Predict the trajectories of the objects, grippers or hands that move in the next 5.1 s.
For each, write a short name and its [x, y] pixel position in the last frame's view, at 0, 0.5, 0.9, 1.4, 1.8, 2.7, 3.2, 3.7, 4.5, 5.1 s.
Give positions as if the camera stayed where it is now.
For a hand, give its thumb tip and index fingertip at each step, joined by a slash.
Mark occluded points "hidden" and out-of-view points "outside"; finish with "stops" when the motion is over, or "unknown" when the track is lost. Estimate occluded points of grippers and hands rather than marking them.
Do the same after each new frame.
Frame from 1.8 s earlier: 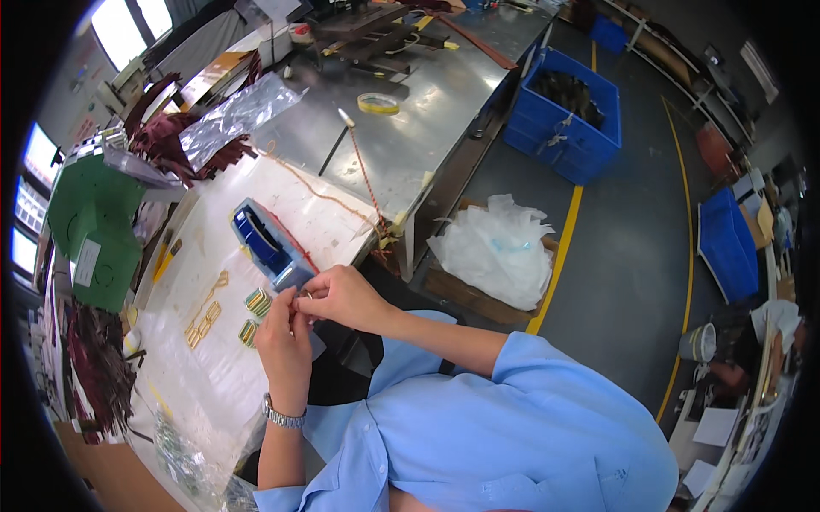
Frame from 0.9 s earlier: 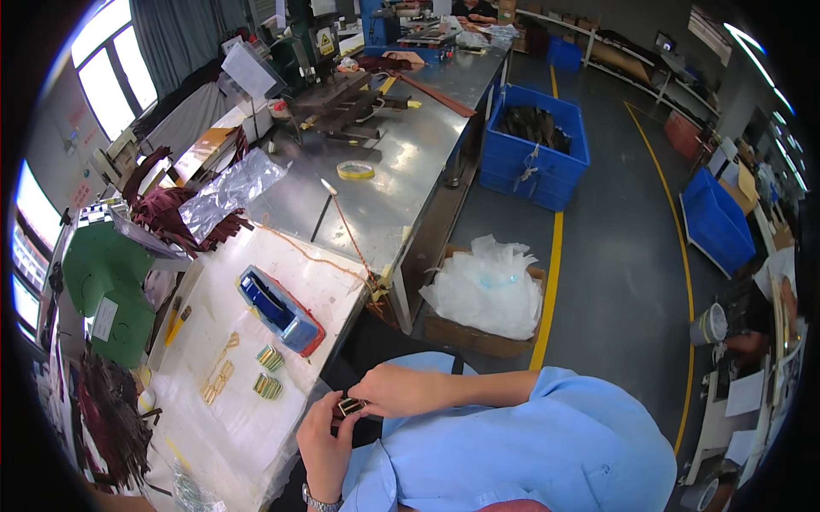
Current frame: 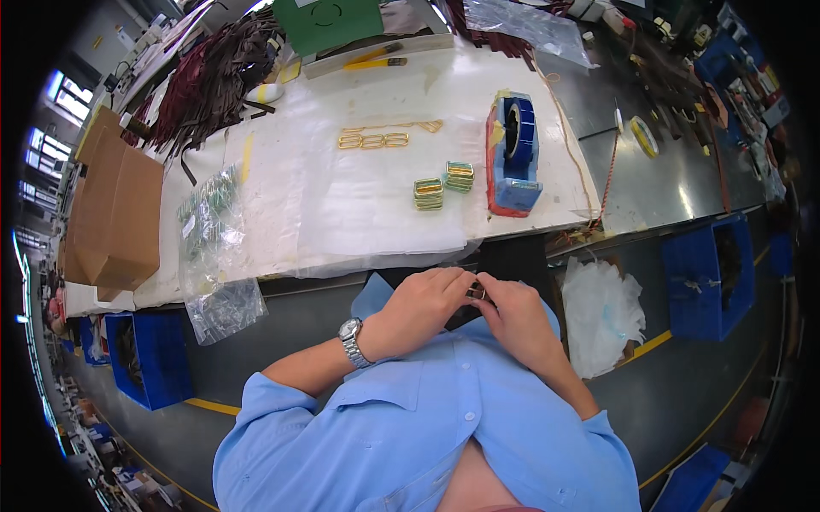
gold metal slider buckle: [475, 292] [429, 181] stops
gold metal slider buckle: [396, 140] [396, 140] [396, 140] [396, 140] [396, 140] [396, 140] [399, 136] [443, 116] [532, 96] [472, 245]
left hand: [464, 304]/[472, 278] [424, 193]/[421, 171] [414, 198]/[416, 176] [413, 201]/[418, 169] [406, 196]/[408, 168] [400, 186]/[399, 166] [392, 143]/[392, 141] [426, 122]/[429, 114] [522, 99]/[517, 101] [464, 237]/[461, 240]
right hand: [476, 304]/[479, 280] [477, 290]/[486, 245] [473, 292]/[475, 262] [467, 294]/[468, 275] [462, 302]/[461, 284] [611, 511]/outside [509, 313]/[490, 303] [529, 175]/[521, 183] [513, 262]/[510, 266] [493, 258]/[490, 262]

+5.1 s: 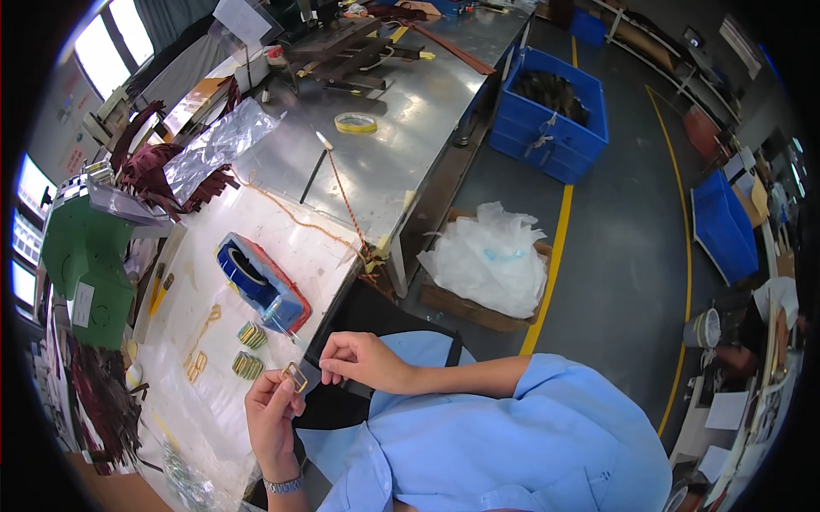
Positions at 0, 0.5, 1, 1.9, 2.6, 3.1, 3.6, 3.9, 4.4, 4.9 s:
gold metal slider buckle: [295, 378] [302, 380] [316, 375] [318, 362] [319, 359] [319, 365] [315, 360] [312, 348] [308, 354] [306, 342]
left hand: [285, 379]/[288, 380] [296, 381]/[302, 384] [310, 376]/[317, 377] [318, 358]/[322, 362] [317, 357]/[325, 351] [311, 360]/[320, 356] [302, 350]/[321, 357] [303, 336]/[317, 344] [291, 344]/[308, 346] [306, 369]/[295, 356]
right hand: [323, 364]/[327, 366] [330, 361]/[332, 360] [336, 368]/[325, 362] [331, 371]/[320, 363] [330, 370]/[322, 363] [344, 375]/[331, 384] [326, 376]/[304, 339] [318, 366]/[300, 328] [309, 373]/[298, 338] [310, 359]/[301, 335]

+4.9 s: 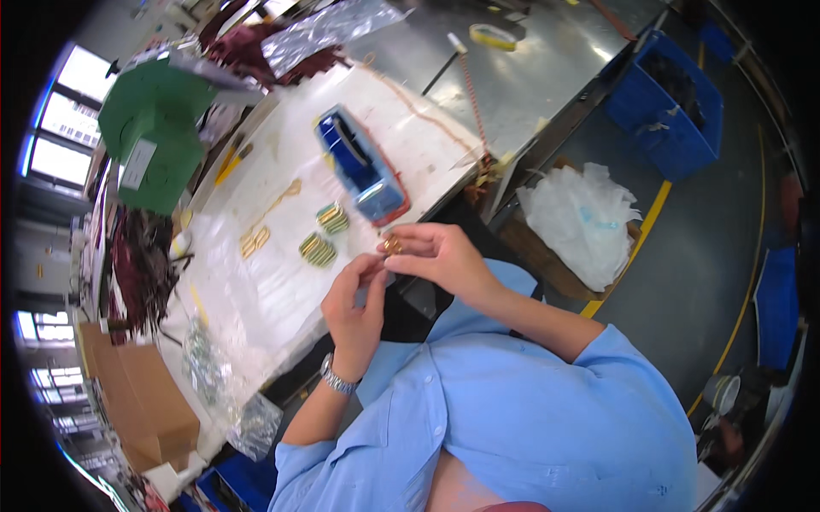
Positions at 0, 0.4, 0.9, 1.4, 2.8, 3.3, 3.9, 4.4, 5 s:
gold metal slider buckle: [391, 244] [384, 249] [375, 230] [370, 236] hidden [386, 299] [297, 254] [303, 251] [307, 245]
left hand: [379, 274]/[372, 258] [390, 263]/[387, 254] [374, 225]/[378, 241] [362, 225]/[363, 245] [410, 254]/[404, 240] [387, 310]/[380, 284] [302, 262]/[292, 245] [315, 263]/[297, 238] [315, 252]/[304, 230]
right hand: [389, 264]/[383, 236] [389, 263]/[383, 241] [392, 253]/[381, 231] [375, 254]/[364, 227] [403, 241]/[403, 238] [410, 305]/[392, 277] [377, 299]/[360, 264] [372, 311]/[357, 288] [388, 306]/[371, 286]

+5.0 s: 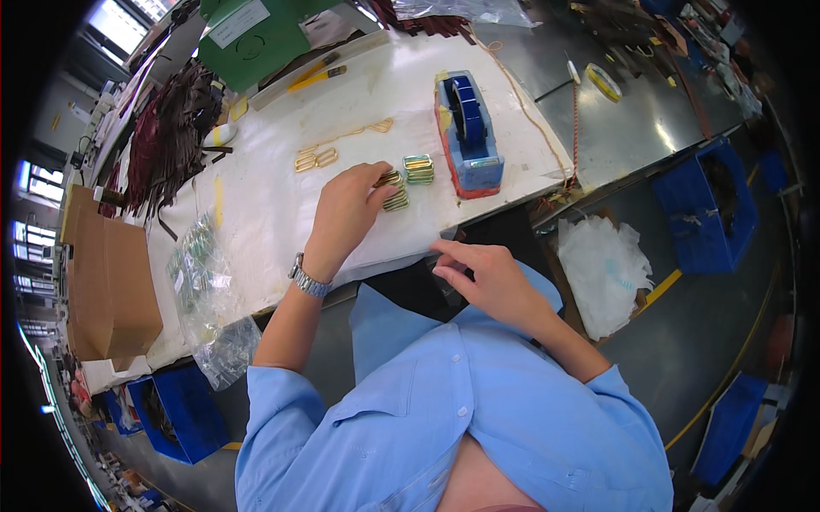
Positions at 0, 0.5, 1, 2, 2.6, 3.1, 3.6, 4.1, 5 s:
gold metal slider buckle: [325, 157] [325, 157] [325, 157] [325, 157] hidden hidden hidden hidden [388, 166]
left hand: [386, 192]/[383, 166] [373, 195]/[373, 172] [378, 209]/[375, 176] [387, 210]/[380, 173] [337, 170]/[331, 159] [317, 177]/[316, 172] [313, 167]/[316, 163] [306, 171]/[308, 167] [374, 162]/[380, 158]
right hand: [441, 272]/[432, 247] [426, 278]/[425, 260] [427, 279]/[427, 263] [438, 279]/[434, 260] [449, 275]/[444, 256] [437, 278]/[436, 261] [451, 285]/[448, 267] [478, 271]/[471, 266] [552, 181]/[537, 173]

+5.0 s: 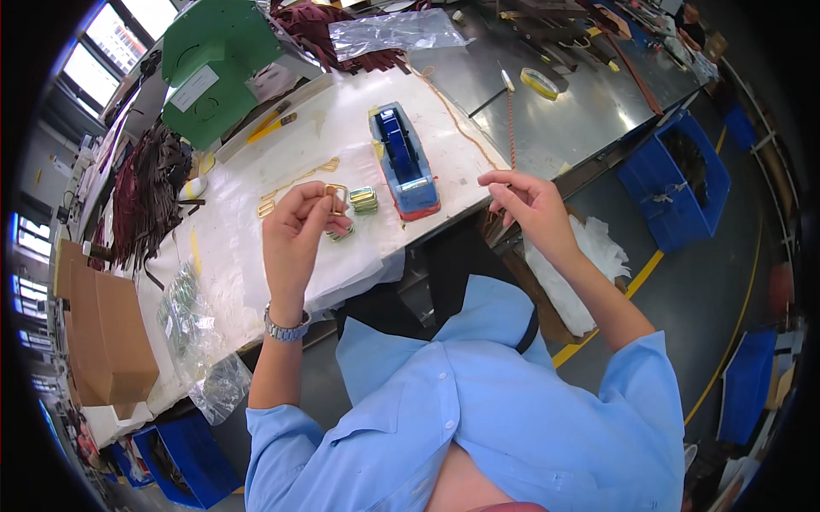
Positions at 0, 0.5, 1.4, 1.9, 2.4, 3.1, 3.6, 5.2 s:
gold metal slider buckle: [336, 198] [395, 153] [407, 255] [423, 276] [427, 272] [434, 272] [430, 271] [414, 235]
left hand: [324, 197]/[330, 192] [386, 150]/[385, 152] [401, 249]/[400, 253] [421, 271]/[422, 280] [426, 265]/[424, 274] [433, 272]/[439, 264] [430, 259]/[437, 268] [419, 225]/[414, 241]
right hand: [493, 188]/[480, 184] [403, 180]/[410, 191] [440, 276]/[434, 280] [441, 283]/[427, 274] [445, 273]/[428, 276] [447, 272]/[432, 279] [440, 294]/[435, 271] [425, 248]/[415, 223]

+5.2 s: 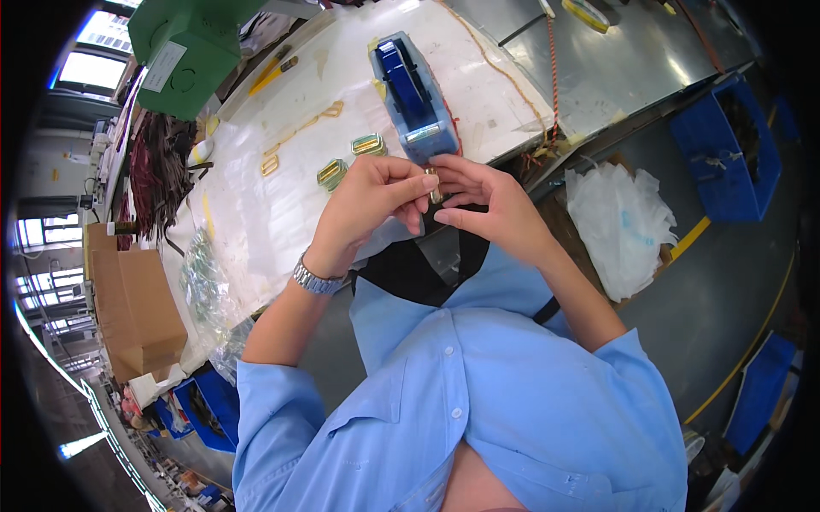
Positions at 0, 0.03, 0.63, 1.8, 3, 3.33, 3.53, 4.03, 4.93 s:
gold metal slider buckle: [433, 186] [433, 185] [424, 169] [424, 231] [313, 211] stops
gold metal slider buckle: [269, 165] [269, 165] [269, 165] [269, 165] [269, 165] [273, 162] [296, 150] [411, 103] [415, 202]
left hand: [434, 179]/[429, 197] [433, 178]/[427, 197] [420, 191]/[419, 166] [418, 247]/[418, 217] [292, 200]/[286, 186] [271, 171]/[268, 168] [267, 166]/[263, 162] [400, 101]/[411, 106] [400, 194]/[407, 200]
right hand: [441, 206]/[431, 174] [440, 202]/[430, 165] [425, 181]/[420, 166] [440, 244]/[427, 213] [432, 236]/[419, 212] [480, 141]/[469, 119] [445, 116]/[449, 117] [425, 128]/[430, 125] [456, 240]/[451, 245]

